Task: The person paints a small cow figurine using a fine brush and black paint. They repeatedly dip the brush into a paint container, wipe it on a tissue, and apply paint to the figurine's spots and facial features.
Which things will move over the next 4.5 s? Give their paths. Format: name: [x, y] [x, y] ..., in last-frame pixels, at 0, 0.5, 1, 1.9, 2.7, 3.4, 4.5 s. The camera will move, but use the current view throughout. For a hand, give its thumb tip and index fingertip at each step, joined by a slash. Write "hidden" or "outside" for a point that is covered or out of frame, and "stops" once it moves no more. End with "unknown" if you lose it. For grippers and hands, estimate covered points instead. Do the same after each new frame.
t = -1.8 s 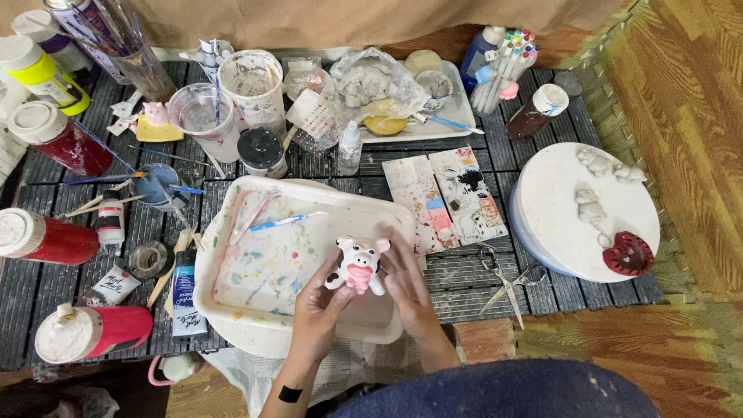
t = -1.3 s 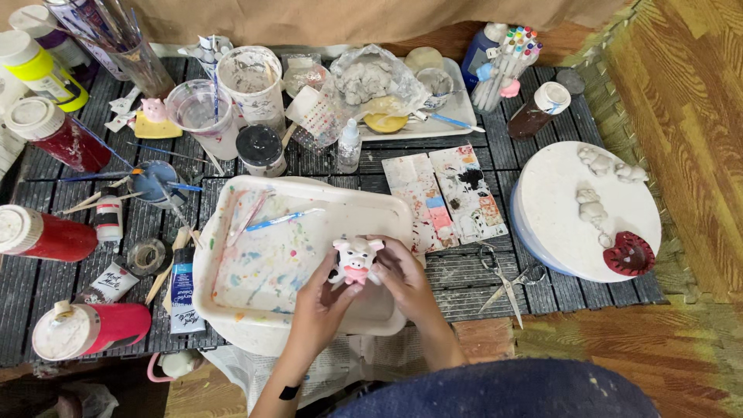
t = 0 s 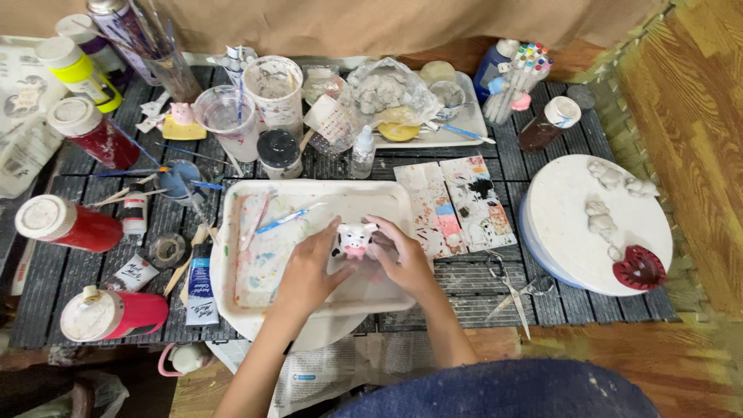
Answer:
cow figurine: [354, 240] [346, 273] stops
paint-stained white plastic tray: [318, 248] [315, 257] [310, 262] [316, 265] stops
fine blue paintbrush: hidden hidden hidden [204, 158] [198, 150] [206, 124] [193, 139]
left hand: [353, 270]/[336, 218] [251, 277]/[255, 254] [267, 281]/[264, 264] [190, 232]/[193, 214] [101, 219]/[99, 213] [176, 220]/[166, 212] [141, 202]/[145, 196]
right hand: [372, 247]/[369, 217] [386, 225]/[383, 216] [301, 192]/[306, 186] [200, 158]/[204, 156] [200, 148]/[199, 144] [218, 103]/[221, 107] [196, 131]/[197, 131]

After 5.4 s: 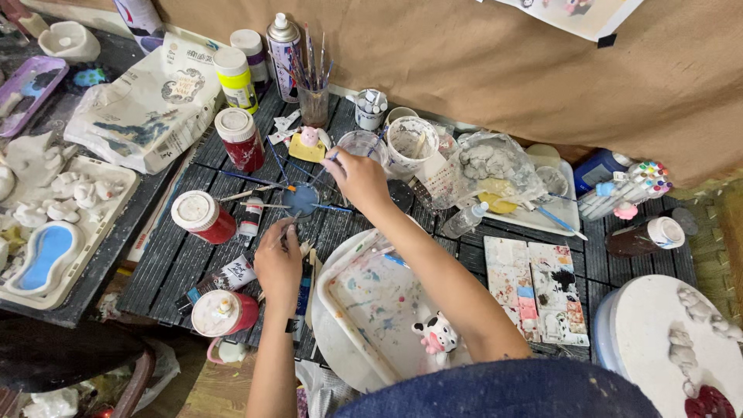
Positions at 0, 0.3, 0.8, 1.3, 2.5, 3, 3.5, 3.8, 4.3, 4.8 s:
fine blue paintbrush: [325, 168] [329, 166] [332, 167] [337, 174] [556, 385] [532, 385] [570, 360] [587, 363] [528, 298] [524, 313]
white tissue: [435, 176] [435, 176] [435, 176] [435, 176] [435, 176] [435, 176] [450, 198] [461, 213] [484, 247] [488, 294]
left hand: [291, 228]/[289, 220] [291, 229]/[288, 224] [291, 230]/[287, 224] [304, 242]/[286, 228] [291, 368]/[285, 366] [320, 400]/[314, 391] [409, 183]/[404, 174] [407, 184]/[400, 168] [468, 234]/[471, 234] [472, 266]/[482, 268]
right hand: [322, 162]/[331, 159] [327, 157]/[336, 156] [330, 163]/[336, 161] [336, 173]/[340, 169] [566, 393]/[565, 389] [558, 394]/[554, 392] [594, 379]/[587, 369] [602, 371]/[593, 363] [540, 310]/[541, 306] [531, 317]/[529, 313]

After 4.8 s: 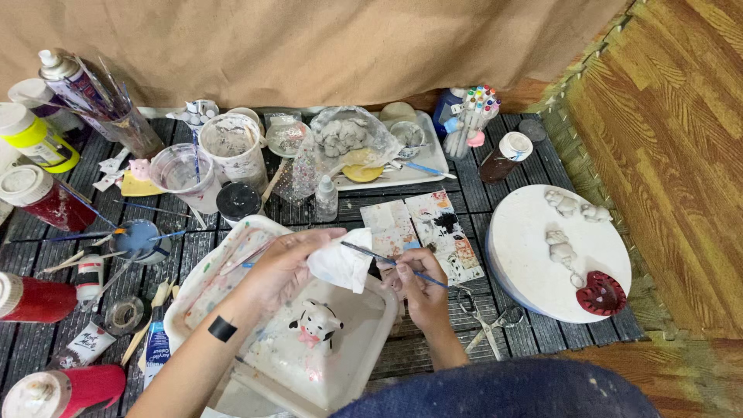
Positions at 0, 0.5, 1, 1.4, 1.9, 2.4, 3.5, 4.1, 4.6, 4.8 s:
fine blue paintbrush: [395, 264] [397, 284] [421, 284] [372, 297] [365, 306] [411, 299] [485, 279] [463, 265] stops
white tissue: [341, 260] [344, 297] [310, 279] [330, 289] [326, 290] [230, 278] [210, 290] stops
left hand: [322, 239]/[340, 236] [341, 279]/[349, 271] [283, 272]/[292, 263] [295, 280]/[326, 282] [334, 295]/[343, 286] [228, 276]/[229, 262] [330, 334]/[302, 286] [326, 340]/[293, 292] stops
right hand: [401, 265]/[400, 262] [406, 280]/[403, 283] [439, 284]/[435, 287] [383, 307]/[384, 303] [372, 309]/[374, 313] [423, 294]/[415, 301] [466, 270]/[464, 275] [446, 261]/[451, 263] stops

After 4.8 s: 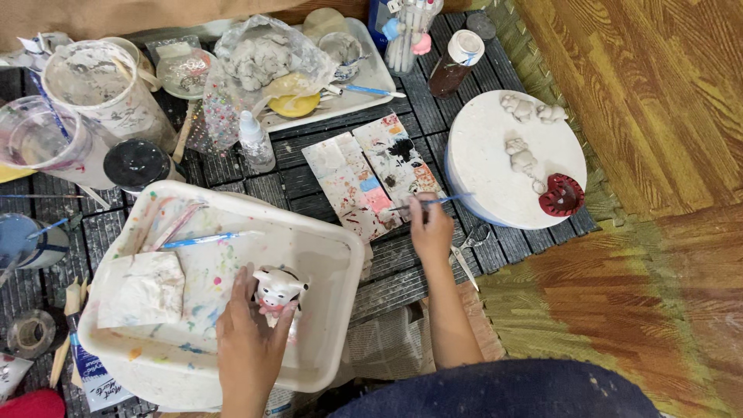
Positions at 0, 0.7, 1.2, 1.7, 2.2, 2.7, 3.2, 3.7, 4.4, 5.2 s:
cow figurine: [279, 290] [280, 290] [279, 293] [280, 293] [281, 294] [276, 314] stops
paint-stained white plastic tray: [223, 284] [223, 284] [223, 284] [223, 284] [223, 284] [223, 284] [223, 284] [223, 284] [223, 284] [241, 310]
fine blue paintbrush: [430, 202] [366, 267] [367, 270] [362, 274] [369, 270] [347, 292] [404, 278] [454, 283] [426, 285] [316, 255]
black-lidded paint jar: [139, 167] [139, 167] [139, 167] [139, 167] [139, 167] [139, 167] [139, 167] [139, 167] [128, 173] outside
left hand: [292, 307]/[239, 271] [298, 312]/[254, 274] [299, 311]/[249, 275] [298, 312]/[249, 277] [300, 314]/[246, 276] outside [165, 397]/[151, 408] [141, 357]/[124, 338] [164, 184]/[79, 150] [34, 276]/outside
right hand: [413, 197]/[412, 202] [323, 272]/[319, 269] [320, 275]/[320, 271] [318, 277]/[317, 272] [328, 277]/[326, 273] [332, 292]/[325, 281] [389, 265]/[381, 254] [437, 253]/[435, 246] [400, 250]/[393, 245] [294, 246]/[281, 235]

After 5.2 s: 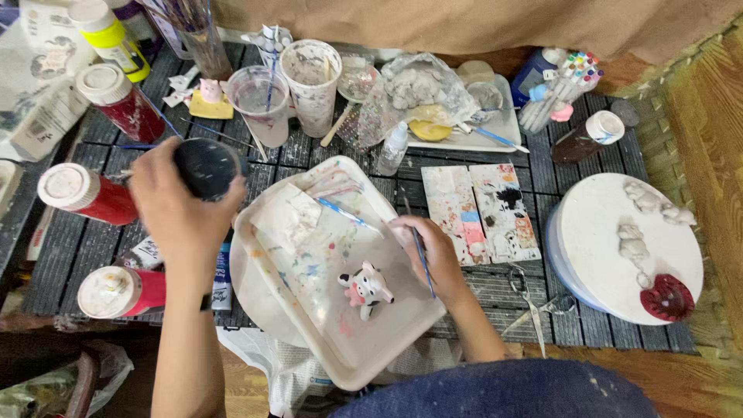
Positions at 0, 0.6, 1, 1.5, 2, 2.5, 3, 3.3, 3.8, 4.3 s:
fine blue paintbrush: [420, 250] [444, 270] [452, 264] [488, 299] [442, 308] [437, 308] [438, 311] [440, 311] [459, 326] [447, 273]
black-lidded paint jar: [208, 171] [288, 137] [293, 146] stops
blue and white sculpting tool: [346, 215] [346, 215] [346, 215] [357, 208] [362, 292] [364, 296] [362, 301] [361, 303] [305, 293] [327, 291]
left hand: [235, 181]/[181, 143] [296, 155]/[270, 114] [315, 186]/[324, 175] [340, 215]/[344, 201] [357, 312]/[359, 300] [357, 325]/[360, 310] [357, 329]/[359, 313] [354, 331]/[356, 315] [326, 300]/[317, 299] [364, 315]/[338, 279]
right hand: [405, 236]/[398, 222] [427, 249]/[417, 235] [434, 246]/[428, 233] [470, 281]/[467, 277] [427, 299]/[431, 294] [422, 298]/[428, 295] [422, 299]/[426, 297] [421, 300]/[423, 298] [455, 319]/[447, 308] [422, 272]/[418, 271]

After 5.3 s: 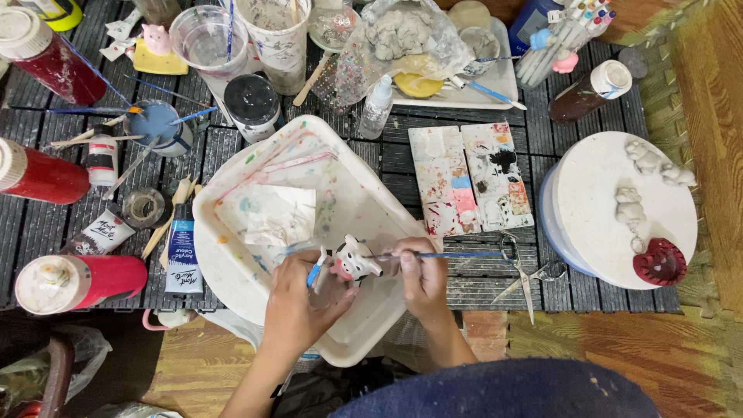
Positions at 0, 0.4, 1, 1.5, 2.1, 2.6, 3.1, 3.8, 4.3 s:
cow figurine: [352, 261] [352, 261] [352, 261] [350, 258] [308, 260] [317, 264] [288, 264] [306, 269] [311, 269]
fine blue paintbrush: [439, 255] [441, 257] [475, 260] [477, 260] [438, 284] [431, 291] [410, 288] [386, 280] [390, 272]
blue and white sculpting tool: [315, 271] [314, 271] [333, 232] [334, 220] [271, 239] [255, 255] [259, 230] [273, 232] [278, 232]
left hand: [351, 295]/[320, 259] [350, 295]/[319, 258] [347, 287]/[345, 226] [346, 279]/[349, 231] [305, 274]/[290, 251] [327, 286]/[283, 266] [277, 281]/[298, 241] [291, 286]/[318, 243] [296, 283]/[322, 250]
right hand: [408, 252]/[400, 251] [411, 252]/[402, 252] [467, 255]/[456, 249] [468, 254]/[457, 248] [417, 284]/[419, 276] [404, 282]/[413, 278] [382, 294]/[389, 285] [372, 289]/[369, 285] [369, 285]/[366, 280]

